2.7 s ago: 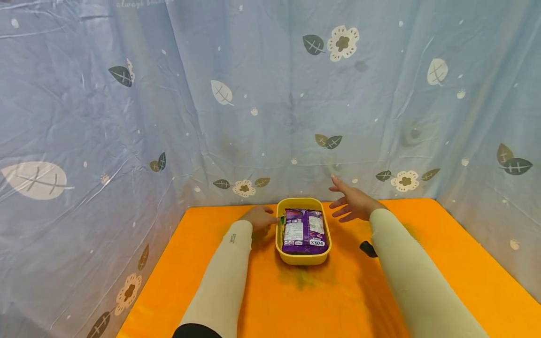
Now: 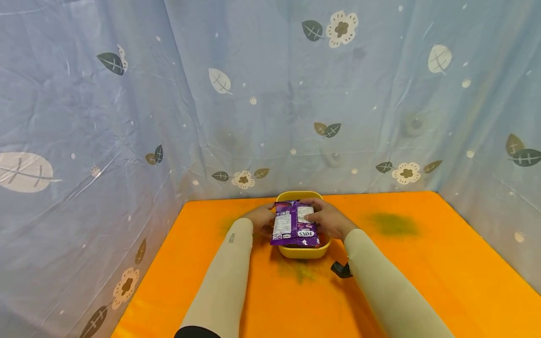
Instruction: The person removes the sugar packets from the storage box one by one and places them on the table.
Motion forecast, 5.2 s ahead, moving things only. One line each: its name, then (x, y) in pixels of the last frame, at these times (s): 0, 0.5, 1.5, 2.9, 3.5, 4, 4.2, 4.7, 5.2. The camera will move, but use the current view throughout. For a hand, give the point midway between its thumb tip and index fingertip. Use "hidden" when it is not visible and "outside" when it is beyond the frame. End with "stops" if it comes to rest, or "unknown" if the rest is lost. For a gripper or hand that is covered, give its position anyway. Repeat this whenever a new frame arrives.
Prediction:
purple Fox's candy packet: (296, 224) (298, 223) (327, 205) (352, 205) (346, 213) (349, 218) stops
right hand: (304, 209) (307, 207) (337, 189) (360, 190) (355, 200) (360, 207) (362, 205) (366, 201) (372, 197)

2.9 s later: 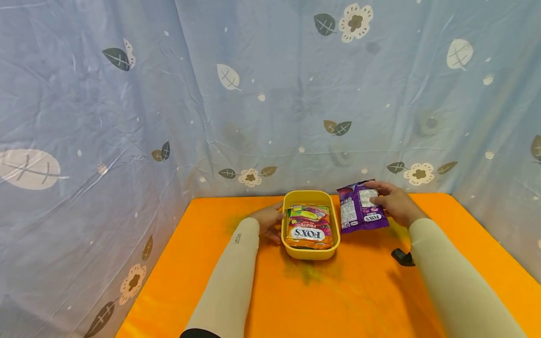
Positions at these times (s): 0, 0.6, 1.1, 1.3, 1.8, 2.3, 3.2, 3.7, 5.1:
purple Fox's candy packet: (363, 207) (356, 214) (359, 220) stops
right hand: (371, 191) (365, 201) (370, 208) (372, 207) (376, 203) (384, 199) (357, 193) (331, 192) (312, 200)

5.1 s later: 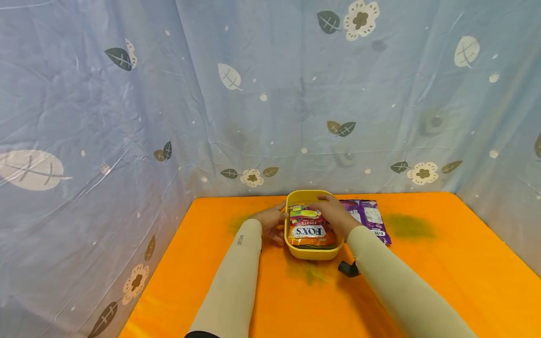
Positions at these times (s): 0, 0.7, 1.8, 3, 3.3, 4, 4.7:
orange and red Fox's candy packet: (310, 225) (310, 224) (310, 225) (313, 219) (323, 213) (343, 204) (365, 201)
right hand: (314, 201) (315, 203) (314, 213) (320, 204) (331, 197) (353, 191) (379, 186)

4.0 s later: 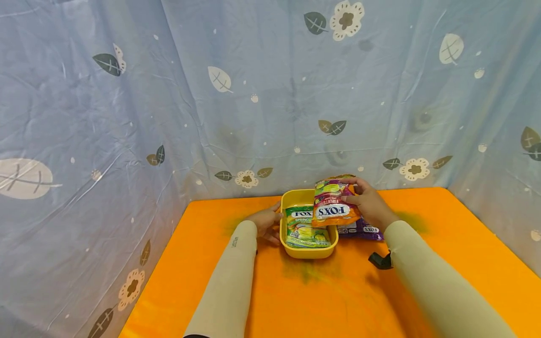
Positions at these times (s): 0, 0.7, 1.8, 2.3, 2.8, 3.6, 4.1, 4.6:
orange and red Fox's candy packet: (335, 202) (356, 198) (392, 207) (402, 216) (399, 216) (404, 218) stops
right hand: (344, 188) (369, 183) (405, 189) (416, 204) (415, 206) (421, 197) (405, 187) (375, 186)

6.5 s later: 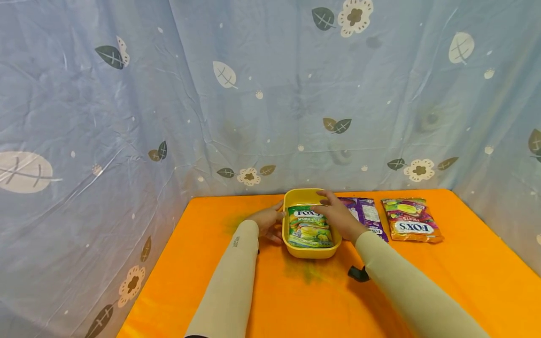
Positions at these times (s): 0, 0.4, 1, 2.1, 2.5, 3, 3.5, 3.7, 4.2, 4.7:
green Fox's candy packet: (309, 226) (309, 226) (309, 225) (307, 226) (307, 224) (307, 225) (306, 224) (306, 222) (306, 219) (314, 213)
right hand: (315, 199) (310, 206) (311, 206) (307, 215) (309, 210) (307, 211) (308, 208) (309, 207) (311, 202) (321, 194)

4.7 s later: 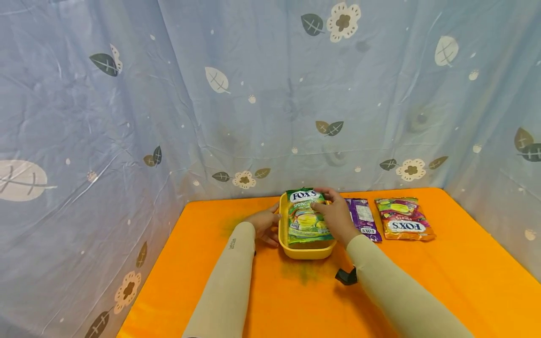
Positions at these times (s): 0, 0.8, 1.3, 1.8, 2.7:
green Fox's candy packet: (309, 215) (334, 212) (359, 224) (370, 248) (368, 262)
right hand: (315, 195) (342, 190) (368, 204) (377, 225) (376, 241)

